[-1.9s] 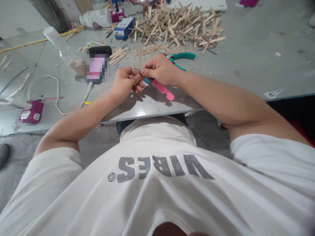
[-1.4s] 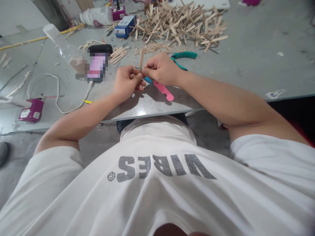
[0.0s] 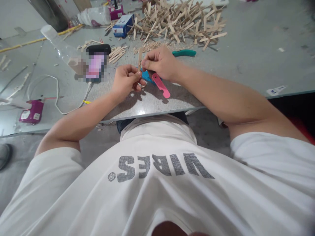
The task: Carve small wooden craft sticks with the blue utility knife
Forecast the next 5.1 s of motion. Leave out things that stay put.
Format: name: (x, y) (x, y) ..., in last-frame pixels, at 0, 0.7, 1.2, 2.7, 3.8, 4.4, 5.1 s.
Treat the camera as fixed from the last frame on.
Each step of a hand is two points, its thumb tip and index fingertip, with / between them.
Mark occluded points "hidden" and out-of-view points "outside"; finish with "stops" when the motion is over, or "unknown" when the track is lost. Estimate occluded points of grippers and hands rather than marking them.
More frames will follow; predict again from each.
wooden craft stick: (140, 60) (139, 60) (140, 60) (140, 60) (141, 59) (140, 59) (132, 53)
left hand: (141, 73)/(139, 75) (141, 71)/(137, 74) (141, 73)/(139, 73) (142, 74)/(138, 77) (143, 72)/(138, 75) (143, 68)/(136, 73) (133, 61)/(130, 65)
right hand: (132, 62)/(145, 71) (132, 65)/(148, 71) (132, 72)/(146, 74) (140, 71)/(145, 73) (141, 63)/(145, 68) (146, 57)/(150, 62) (138, 90)/(141, 88)

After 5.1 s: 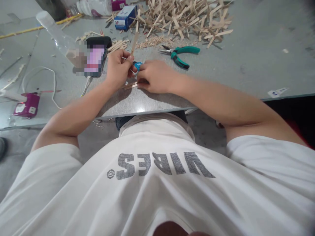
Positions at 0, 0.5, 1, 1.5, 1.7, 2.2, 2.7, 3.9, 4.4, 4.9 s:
wooden craft stick: (133, 47) (133, 46) (135, 45) (140, 46) (140, 48) (135, 47) (136, 45) (145, 67) (144, 76) (142, 78)
pink-handled small knife: hidden hidden hidden hidden hidden (182, 81) (182, 81) (152, 46) (144, 81) (143, 82)
pale wooden craft stick: (132, 85) (132, 85) (139, 65) (146, 62) (146, 62) (147, 87) stops
left hand: (135, 56)/(131, 60) (137, 50)/(129, 60) (138, 56)/(130, 59) (139, 58)/(133, 61) (138, 60)/(134, 63) (139, 56)/(131, 59) (140, 56)/(133, 60) (139, 67)/(139, 69) (140, 77)/(140, 78) (138, 77)/(138, 81)
right hand: (139, 86)/(142, 84) (144, 87)/(142, 85) (144, 71)/(147, 78) (140, 66)/(152, 68) (140, 67)/(153, 66) (144, 88)/(154, 86) (174, 72)/(167, 67) (157, 49)/(160, 59) (147, 80)/(149, 77) (145, 81)/(145, 78)

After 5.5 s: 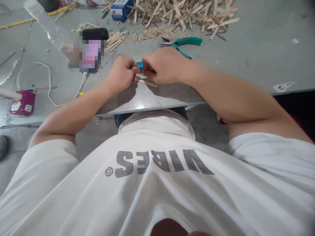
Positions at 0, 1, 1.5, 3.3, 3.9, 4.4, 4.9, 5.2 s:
wooden craft stick: hidden (140, 85) (139, 91) (146, 106) (145, 106) (146, 106) (146, 106) (144, 104)
blue utility knife: (141, 65) (141, 65) (144, 64) hidden (174, 111) (171, 113) (174, 110) (171, 110)
pink-handled small knife: (143, 77) (165, 77) (160, 76) stops
left hand: (137, 71)/(137, 78) (139, 81)/(135, 83) (137, 86)/(134, 87) (140, 101)/(135, 103) (137, 101)/(134, 102) (138, 101)/(136, 103) (138, 102)/(134, 102) (138, 101)/(133, 101)
right hand: (145, 74)/(144, 72) (141, 73)/(142, 68) (143, 63)/(141, 58) unknown

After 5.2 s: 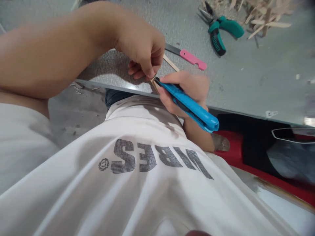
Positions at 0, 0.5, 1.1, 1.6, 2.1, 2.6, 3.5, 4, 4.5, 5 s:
blue utility knife: (188, 105) (188, 105) (186, 105) (192, 101) (194, 102) (193, 104) (205, 105) (190, 104) (188, 104) (180, 110)
right hand: (154, 93)/(156, 85) (159, 89)/(155, 85) (158, 91)/(153, 86) (155, 86)/(160, 83) (159, 86)/(162, 85) (163, 88)/(164, 83) (172, 90)/(173, 81) (162, 88)/(161, 82) (160, 89)/(160, 82) (158, 90)/(155, 86)

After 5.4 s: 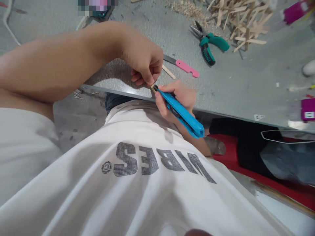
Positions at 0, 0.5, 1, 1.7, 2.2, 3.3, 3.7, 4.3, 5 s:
wooden craft stick: (153, 89) (159, 82) (155, 88) (157, 88) (157, 87) (162, 89) (159, 85) (159, 88) (159, 91)
blue utility knife: (180, 111) (169, 114) (191, 111) (178, 118) (184, 116) (190, 118) (193, 116) stops
left hand: (152, 90)/(144, 85) (159, 82)/(149, 78) (148, 86)/(142, 90) (144, 91)/(136, 96) (145, 91)/(137, 96) (147, 90)/(137, 94) (146, 88)/(137, 95) (146, 90)/(136, 96) (144, 92)/(137, 97)
right hand: (157, 94)/(155, 92) (157, 95)/(153, 88) (164, 105)/(168, 96) (159, 108)/(157, 102) (162, 108)/(160, 103) (171, 113)/(165, 106) (170, 110)/(165, 99) (167, 110)/(168, 103) (167, 113)/(164, 102)

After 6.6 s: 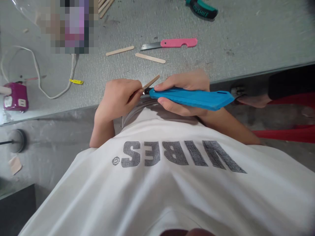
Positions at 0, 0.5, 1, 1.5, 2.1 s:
blue utility knife: (190, 98) (190, 97) (198, 90) stops

